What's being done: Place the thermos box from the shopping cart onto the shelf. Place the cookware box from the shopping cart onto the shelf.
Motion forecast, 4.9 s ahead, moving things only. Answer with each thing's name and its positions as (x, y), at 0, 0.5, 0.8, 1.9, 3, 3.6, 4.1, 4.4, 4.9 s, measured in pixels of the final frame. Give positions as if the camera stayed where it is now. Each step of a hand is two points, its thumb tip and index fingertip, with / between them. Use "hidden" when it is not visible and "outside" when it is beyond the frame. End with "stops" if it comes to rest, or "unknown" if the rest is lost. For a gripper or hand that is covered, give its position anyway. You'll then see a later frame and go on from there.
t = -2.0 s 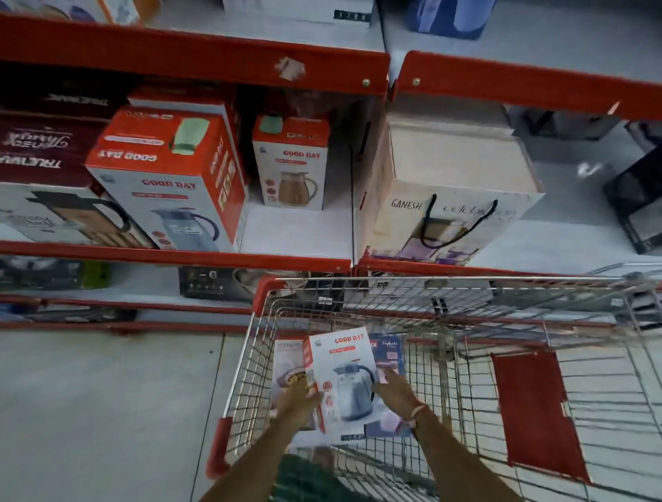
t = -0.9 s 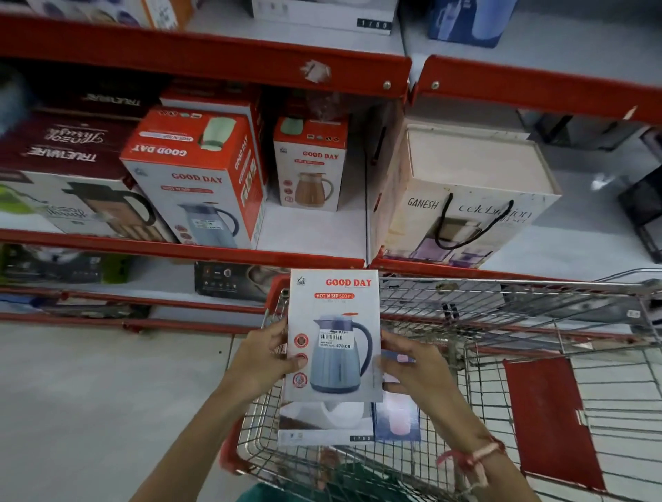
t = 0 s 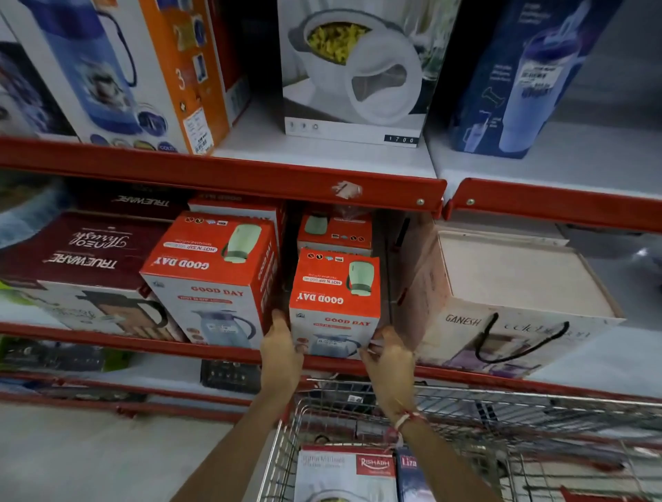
white Rishabh casserole box: (345, 477) (345, 477) (345, 477) outside outside (417, 453) outside (376, 30) (368, 53)
left hand: (302, 339)/(288, 317) (302, 345)/(287, 323) (301, 417)/(299, 392) outside outside (271, 354)/(269, 288) (300, 41)/outside (296, 69)/outside (297, 92)/(263, 41)
right hand: (359, 350)/(369, 338) (363, 347)/(374, 338) (375, 437)/(373, 430) outside outside (501, 365)/(580, 289) (502, 61)/outside (440, 93)/(497, 15) (428, 114)/(482, 47)

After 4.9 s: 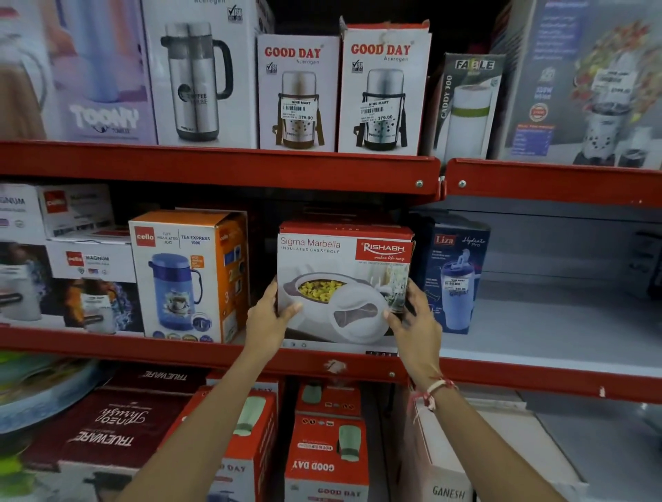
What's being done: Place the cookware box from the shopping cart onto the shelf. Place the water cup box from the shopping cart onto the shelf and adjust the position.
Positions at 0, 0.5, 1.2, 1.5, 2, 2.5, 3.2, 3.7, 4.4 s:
blue Liza water cup box: outside outside outside outside outside outside outside (518, 341) (476, 291)
left hand: (300, 305)/(281, 276) (314, 384)/(313, 370) outside outside outside outside outside (485, 367)/(457, 303) (454, 312)/(437, 276)
right hand: (384, 316)/(409, 279) (410, 398)/(406, 388) outside outside outside outside outside (570, 357)/(585, 314) (494, 306)/(513, 288)

